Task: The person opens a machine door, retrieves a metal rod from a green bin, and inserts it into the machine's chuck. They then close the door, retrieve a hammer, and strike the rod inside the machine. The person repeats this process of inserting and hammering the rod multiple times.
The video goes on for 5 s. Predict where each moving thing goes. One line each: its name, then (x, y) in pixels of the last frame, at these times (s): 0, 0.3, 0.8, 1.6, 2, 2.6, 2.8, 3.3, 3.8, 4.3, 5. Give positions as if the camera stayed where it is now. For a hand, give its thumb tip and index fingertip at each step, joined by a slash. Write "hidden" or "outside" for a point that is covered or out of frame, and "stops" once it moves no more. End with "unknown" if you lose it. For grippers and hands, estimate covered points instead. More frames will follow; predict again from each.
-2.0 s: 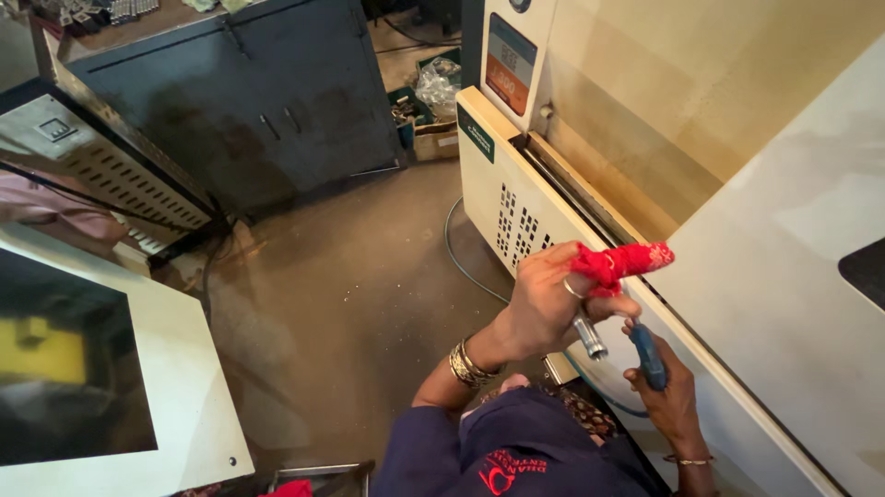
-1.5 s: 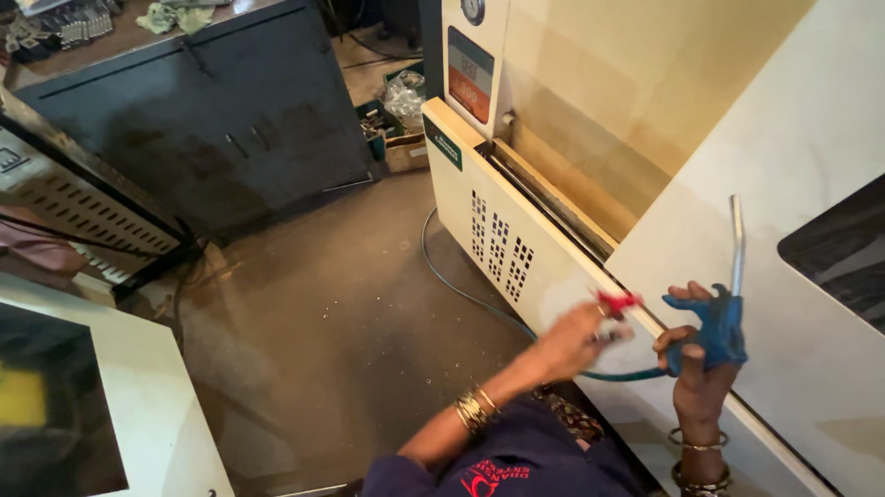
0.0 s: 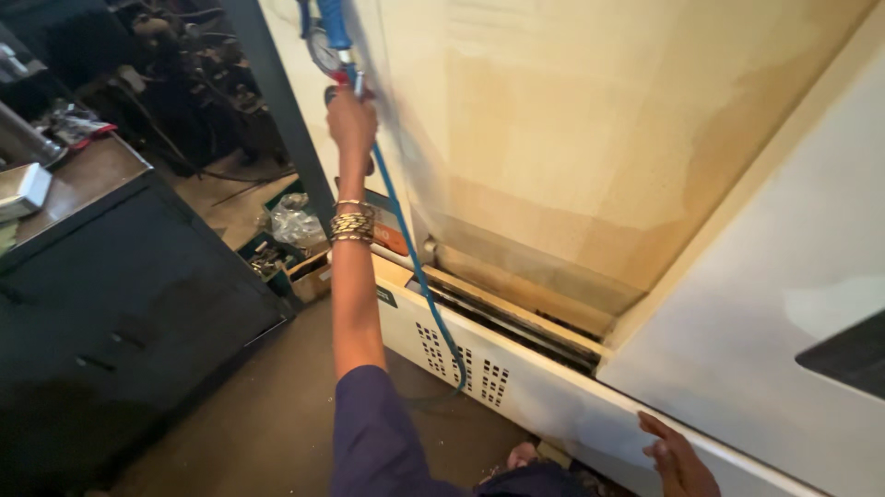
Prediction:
blue air blow gun: (333, 25) outside hidden hidden hidden hidden hidden hidden hidden hidden hidden
hollow metal rod: (359, 86) (457, 224) outside outside outside outside outside outside hidden hidden hidden
left hand: (364, 95)/(358, 93) (458, 202)/(448, 181) outside outside outside outside outside outside outside outside outside
right hand: (660, 434)/(648, 416) (644, 482)/(651, 452) outside outside outside outside outside outside outside outside outside

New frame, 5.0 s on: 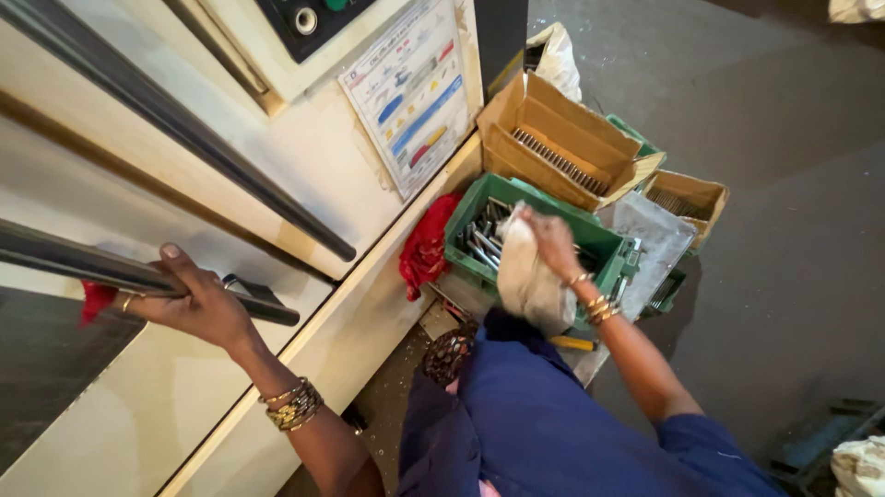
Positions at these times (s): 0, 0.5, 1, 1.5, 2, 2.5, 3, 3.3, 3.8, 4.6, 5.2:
hollow metal rod: hidden hidden hidden hidden hidden hidden hidden hidden (495, 214) (512, 164) (502, 196)
stained white rag: (532, 276) (509, 217) (529, 258) (510, 261) (669, 200) (617, 305) (625, 304) stops
left hand: (167, 250)/(134, 263) (182, 263)/(124, 280) (181, 254)/(141, 270) (173, 248)/(151, 267) (184, 252)/(148, 265) (183, 252)/(128, 268) (188, 253)/(120, 275) (191, 244)/(144, 253) (186, 247)/(147, 253) (193, 254)/(138, 258) (196, 244)/(157, 262)
right hand: (530, 218)/(522, 217) (493, 199)/(506, 179) (526, 284)/(524, 246) (506, 260)/(510, 243) (665, 214)/(683, 196) (596, 309)/(606, 300) (612, 239)/(623, 239) (504, 256)/(513, 249) (502, 225)/(503, 218) (533, 157)/(519, 139) (506, 187)/(507, 170)

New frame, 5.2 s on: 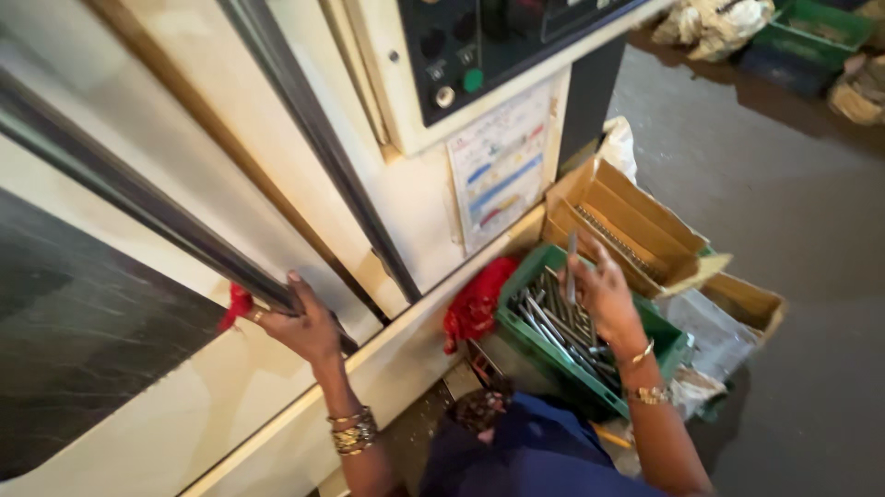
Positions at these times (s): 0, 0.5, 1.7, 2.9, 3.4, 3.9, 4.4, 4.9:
hollow metal rod: (571, 268) (573, 337) (590, 336) (593, 337) (596, 336) (596, 337) (590, 337) (588, 349)
sliding machine door with window: (138, 283) (48, 251) outside outside outside outside outside outside
left hand: (290, 269)/(253, 280) (266, 282)/(220, 293) (296, 286)/(283, 275) (306, 293)/(298, 277) (293, 293)/(271, 287) (239, 319)/(209, 325) (141, 383)/(103, 399) (57, 461)/(50, 472)
right hand: (578, 260)/(578, 244) (563, 341)/(562, 324) (575, 328)/(582, 330) (578, 327)/(586, 324) (578, 325)/(587, 328) (581, 327)/(589, 329) (576, 325)/(584, 331) (573, 331)/(583, 332)

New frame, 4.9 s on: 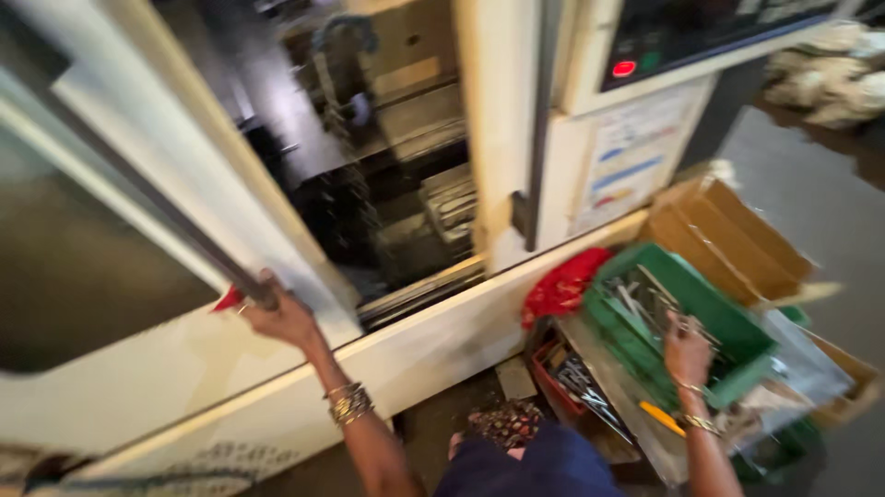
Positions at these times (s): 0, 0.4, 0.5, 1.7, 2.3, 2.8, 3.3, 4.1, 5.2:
hollow metal rod: (682, 327) (618, 313) (489, 288) (166, 276) (160, 274) (163, 277) (161, 280) (163, 276) (128, 300)
shiny metal rod: hidden (265, 152) (265, 152) (265, 152) (266, 144) (261, 145) (267, 142) (286, 134) (282, 140)
sliding machine door with window: (118, 235) (7, 276) outside outside outside outside outside outside outside
left hand: (266, 271)/(253, 282) (203, 269)/(176, 265) (175, 261)/(161, 259) (189, 268)/(158, 269) (180, 263)/(158, 271) (181, 267)/(162, 264) (178, 273)/(155, 268) (183, 266)/(156, 260) (149, 286)/(129, 289)
right hand: (671, 306)/(678, 313) (603, 296)/(599, 300) (491, 298)/(484, 284) (281, 154)/(279, 156) (272, 138)/(272, 145) (269, 136)/(272, 145) (273, 137)/(277, 144) (287, 129)/(290, 138) (285, 135)/(288, 140)

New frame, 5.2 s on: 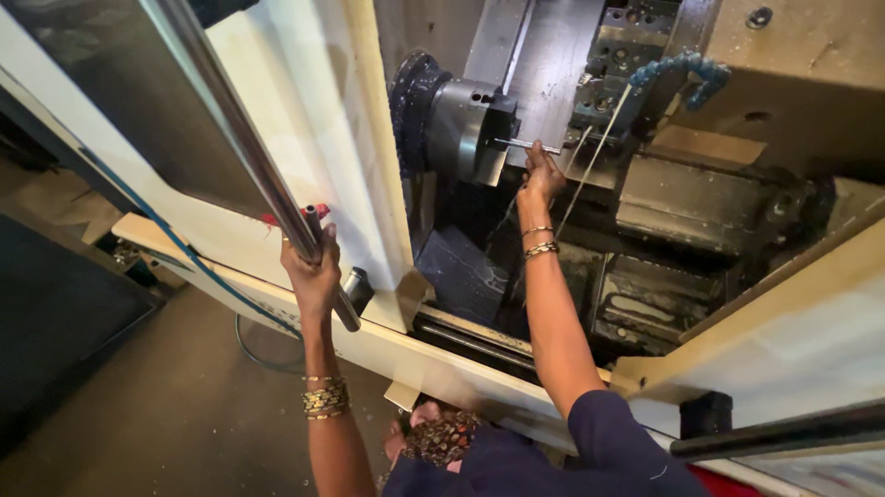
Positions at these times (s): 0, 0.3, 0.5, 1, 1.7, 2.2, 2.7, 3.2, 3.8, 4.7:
hollow metal rod: (314, 226) (308, 225) (307, 224) (311, 215) (371, 212) (477, 242) (597, 268) (656, 288) (565, 359) outside
shiny metal rod: (528, 145) (534, 143) (537, 150) (548, 146) (548, 146) (548, 146) hidden hidden hidden hidden
sliding machine door with window: (228, 138) (218, 122) (201, 115) (246, 111) (365, 192) (441, 205) (549, 213) (608, 228) (535, 306) (535, 306)
left hand: (334, 227)/(322, 216) (328, 230)/(313, 213) (327, 228)/(311, 211) (329, 221)/(307, 191) (391, 223)/(367, 195) (492, 254)/(464, 220) (616, 297)/(584, 283) (671, 318)/(648, 308) (590, 379)/(557, 351) outside
right hand: (534, 143)/(534, 147) (542, 143)/(542, 146) (546, 145)/(544, 153) (525, 340)/(544, 341) outside (711, 492)/outside outside outside outside outside

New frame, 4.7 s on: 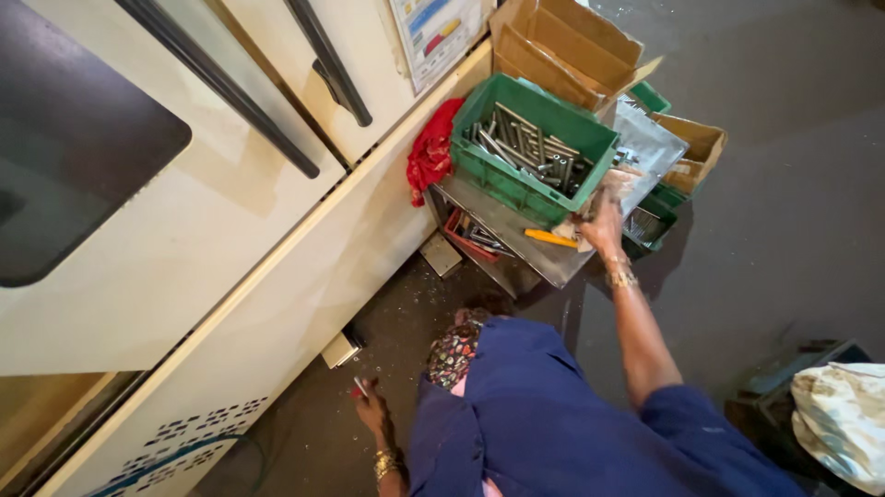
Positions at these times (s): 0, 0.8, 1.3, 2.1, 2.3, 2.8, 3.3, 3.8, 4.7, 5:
hollow metal rod: (361, 388) (362, 399) (370, 375) (362, 345) hidden hidden hidden hidden (350, 280) (345, 265)
stained white rag: (597, 210) (482, 202) (432, 257) (445, 278) (420, 293) (428, 288) (427, 279) (450, 271) (471, 227) (495, 236)
yellow-handled tool: (550, 237) (550, 237) (550, 237) (550, 237) (550, 237) (543, 255) (584, 211) stops
left hand: (360, 367)/(375, 368) (357, 373)/(371, 374) (370, 349)/(383, 350) (365, 332)/(386, 331) (391, 293)/(400, 292) (410, 266)/(385, 255) (418, 267)/(407, 245) (431, 268)/(420, 251) (353, 272)/(366, 265) (357, 263)/(354, 252)
right hand: (570, 216)/(597, 192) (483, 213)/(483, 200) (450, 249)/(438, 235) (472, 284)/(463, 253) (443, 294)/(439, 255) (550, 266)/(549, 248) (583, 227)/(592, 229) (468, 265)/(455, 246) (498, 223)/(476, 207) (494, 252)/(478, 214)

